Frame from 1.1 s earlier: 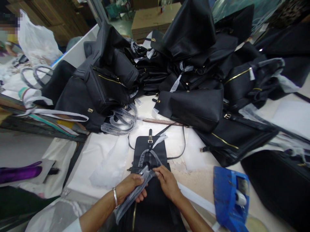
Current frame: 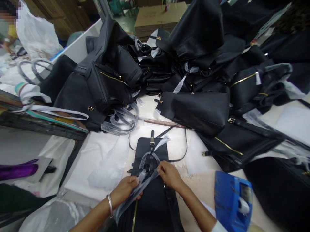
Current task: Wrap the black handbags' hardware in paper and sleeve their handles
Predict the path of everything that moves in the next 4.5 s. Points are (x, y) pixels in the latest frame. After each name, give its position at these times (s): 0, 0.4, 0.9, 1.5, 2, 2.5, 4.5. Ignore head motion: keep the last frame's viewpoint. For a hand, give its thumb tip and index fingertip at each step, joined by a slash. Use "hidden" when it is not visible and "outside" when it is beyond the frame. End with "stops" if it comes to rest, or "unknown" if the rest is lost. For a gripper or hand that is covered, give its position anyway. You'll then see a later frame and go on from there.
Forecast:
clear plastic handle sleeve: (136, 192) (136, 189) (137, 186) (141, 182) (140, 185) (136, 189) (126, 161)
left hand: (142, 178)/(142, 187) (139, 176)/(139, 186) (140, 174)/(140, 183) (138, 179)/(140, 183) (141, 180)/(140, 187) (141, 183)/(138, 190) (118, 190)/(118, 201)
right hand: (160, 170)/(160, 172) (160, 167)/(159, 167) (158, 164)/(155, 165) (146, 175)/(146, 174) (150, 171)/(149, 172) (148, 168)/(148, 169) (158, 164)/(161, 149)

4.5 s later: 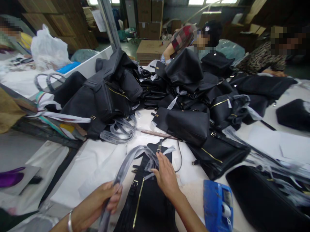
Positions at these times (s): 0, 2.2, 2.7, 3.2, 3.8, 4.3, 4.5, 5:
black handbag with gold zipper and buckles: (149, 200) hidden (147, 217) (146, 199) (140, 218) (143, 219) (143, 218) (142, 222)
clear plastic handle sleeve: (124, 168) (159, 133) stops
small white wrapping paper: hidden hidden (154, 192) (148, 188) (146, 201) (131, 211) (125, 213) (125, 221)
right hand: (154, 169)/(156, 156) (217, 183)/(210, 176) (160, 191)/(159, 182) (154, 191)/(154, 182) (153, 199)/(151, 191) (131, 213)/(130, 193) (127, 222)/(125, 199) (132, 225)/(131, 201)

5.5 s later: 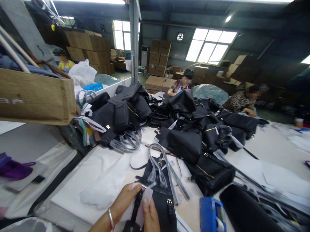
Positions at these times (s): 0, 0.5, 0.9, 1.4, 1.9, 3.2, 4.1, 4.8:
black handbag with gold zipper and buckles: (155, 202) (153, 202) (150, 203) (149, 204) (145, 206) (146, 211) (145, 214) (146, 214)
small white wrapping paper: (143, 199) (140, 196) (137, 197) (138, 198) (137, 201) (145, 200) (142, 211) (143, 212)
left hand: (142, 184)/(147, 188) (139, 183)/(143, 183) (135, 189)/(142, 187) (137, 188)/(143, 188) (140, 189)/(147, 192) (147, 202)/(153, 197) (146, 201)/(153, 203) (148, 200)/(154, 201)
right hand: (146, 201)/(144, 191) (139, 200)/(141, 188) (140, 199)/(141, 188) (140, 204)/(145, 188) (144, 197)/(143, 193) (150, 200)/(149, 194) stops

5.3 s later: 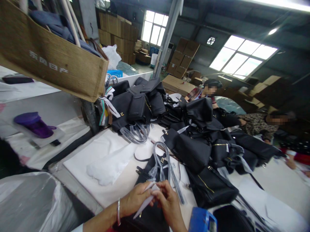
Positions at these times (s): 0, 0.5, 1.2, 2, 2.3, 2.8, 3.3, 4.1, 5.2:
black handbag with gold zipper and buckles: (149, 202) (150, 201) (155, 194) (158, 198) (158, 199) (167, 201) (167, 205) (169, 208) (161, 206)
small white wrapping paper: (147, 198) (148, 197) (152, 188) (161, 193) (157, 198) (157, 194) (157, 198) (159, 200) (157, 205)
left hand: (155, 189)/(161, 190) (157, 198)/(161, 194) (155, 189)/(156, 184) (154, 204)/(161, 196) (161, 194)/(161, 193) (164, 197)/(160, 198) (165, 200)/(161, 198) (165, 203)/(161, 202) (166, 205)/(161, 207)
right hand: (155, 190)/(156, 188) (155, 188)/(158, 192) (157, 187)/(158, 191) (163, 193)/(162, 197) (164, 194)/(162, 196) outside outside outside outside

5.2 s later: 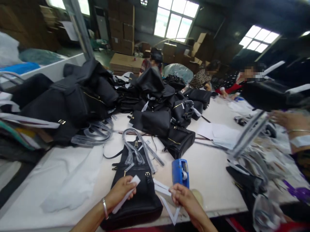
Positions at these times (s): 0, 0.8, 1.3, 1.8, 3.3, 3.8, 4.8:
black handbag with gold zipper and buckles: (135, 186) (119, 183) (120, 182) (119, 182) (117, 182) (117, 183) (114, 181)
small white wrapping paper: (131, 188) (130, 183) (132, 186) (133, 188) (126, 184) stops
strip of clear tape: (169, 189) (127, 168) (125, 175) (128, 173) (128, 177) (130, 181) (128, 188)
left hand: (138, 182)/(136, 186) (130, 187)/(126, 168) (134, 189)/(131, 171) (134, 192)/(132, 172) (131, 185)/(132, 183) (132, 187)/(132, 183) (127, 185)/(129, 184)
right hand: (171, 189)/(171, 194) (129, 165)/(129, 166) (127, 168)/(127, 170) (130, 169)/(129, 168) (125, 172)/(127, 173) (127, 175)/(127, 176) (128, 189)/(131, 199)

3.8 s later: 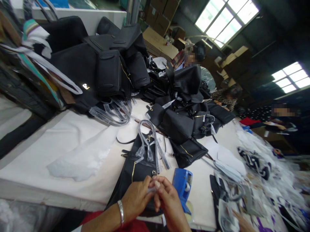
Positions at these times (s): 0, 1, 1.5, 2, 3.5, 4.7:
black handbag with gold zipper and buckles: (138, 179) (135, 177) (139, 174) (141, 173) (147, 169) (146, 170)
small white wrapping paper: (152, 189) (151, 187) (151, 186) (149, 186) (139, 191) (142, 187)
strip of clear tape: (155, 186) (155, 195) (150, 195) (153, 198) (150, 184) hidden
left hand: (154, 191)/(153, 186) (151, 189)/(152, 188) (152, 188)/(152, 189) (153, 187)/(152, 189) (152, 187)/(155, 185) (151, 183)/(153, 173)
right hand: (158, 182)/(154, 180) (158, 198)/(155, 206) (153, 198)/(149, 204) (157, 203)/(153, 208) (155, 187)/(149, 184) (155, 187)/(152, 188)

